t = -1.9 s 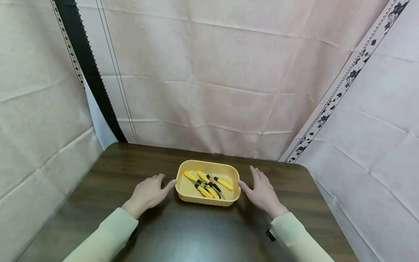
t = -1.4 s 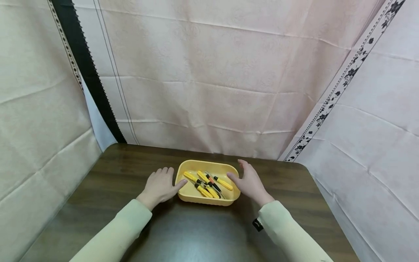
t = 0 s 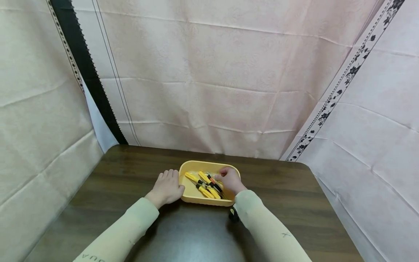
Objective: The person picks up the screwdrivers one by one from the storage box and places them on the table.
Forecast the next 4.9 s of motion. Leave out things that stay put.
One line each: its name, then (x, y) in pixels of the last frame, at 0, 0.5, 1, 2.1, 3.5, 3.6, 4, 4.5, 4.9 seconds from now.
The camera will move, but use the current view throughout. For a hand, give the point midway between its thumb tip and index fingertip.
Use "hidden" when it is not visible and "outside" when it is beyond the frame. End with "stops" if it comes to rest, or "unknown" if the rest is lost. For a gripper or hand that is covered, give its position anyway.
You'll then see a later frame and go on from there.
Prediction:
yellow-handled screwdriver: hidden hidden hidden hidden (231, 173) (233, 173) (247, 176) (254, 190) (254, 191)
right hand: (216, 175) (215, 181) (214, 182) (215, 184) (228, 169) (231, 167) (245, 171) (252, 185) (252, 188)

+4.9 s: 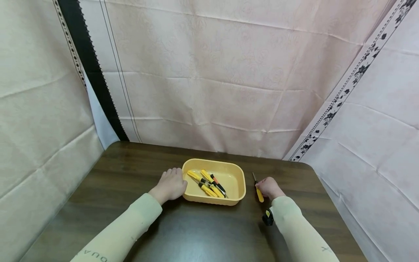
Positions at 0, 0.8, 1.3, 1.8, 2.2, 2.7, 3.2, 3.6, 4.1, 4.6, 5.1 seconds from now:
right hand: (256, 187) (257, 186) (256, 173) (242, 168) (225, 169) (217, 179) (216, 183) (217, 184) (216, 186) (216, 187) (219, 178)

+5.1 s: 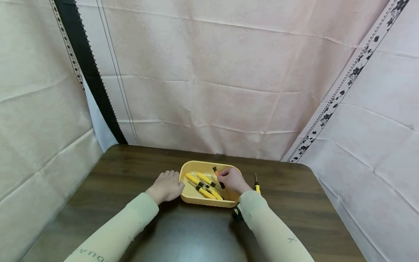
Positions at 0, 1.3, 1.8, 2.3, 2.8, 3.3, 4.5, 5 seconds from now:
black and orange screwdriver: (220, 180) (254, 171) (260, 179) (264, 185) (262, 187) stops
right hand: (218, 180) (253, 168) (259, 174) (262, 181) (260, 183) (259, 183) (260, 185) (259, 173)

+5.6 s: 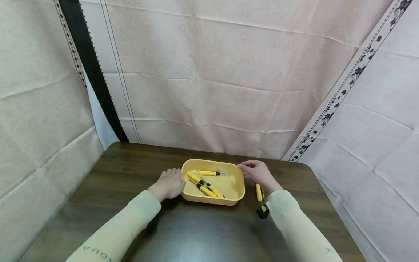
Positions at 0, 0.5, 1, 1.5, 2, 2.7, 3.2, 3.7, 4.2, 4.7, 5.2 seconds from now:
yellow-handled screwdriver: (213, 189) (213, 189) (213, 189) (213, 189) (213, 189) (217, 187) (222, 182) (225, 175) (245, 170) (263, 176) (272, 185)
right hand: (238, 166) (224, 172) (215, 181) (212, 188) (211, 188) (214, 185) (220, 181) (223, 174) (243, 168) (261, 174) (271, 183)

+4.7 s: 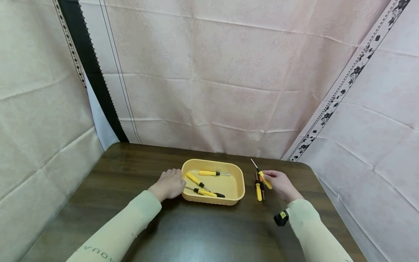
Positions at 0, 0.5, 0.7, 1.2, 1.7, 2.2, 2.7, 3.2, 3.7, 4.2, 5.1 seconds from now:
yellow-handled screwdriver: (263, 176) (272, 185) (270, 187) (270, 190) stops
right hand: (261, 174) (271, 183) (270, 186) (268, 190) (268, 191) (268, 191) (267, 192) (267, 191) (269, 188) (257, 170) (214, 172)

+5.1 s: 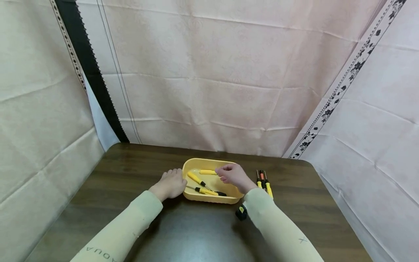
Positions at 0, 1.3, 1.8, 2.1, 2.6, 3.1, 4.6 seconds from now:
yellow-handled screwdriver: (198, 180) (198, 180) (198, 180) (203, 172) (213, 166) (228, 160) (271, 173)
right hand: (215, 171) (199, 183) (200, 185) (206, 179) (214, 169) (227, 165) (268, 177)

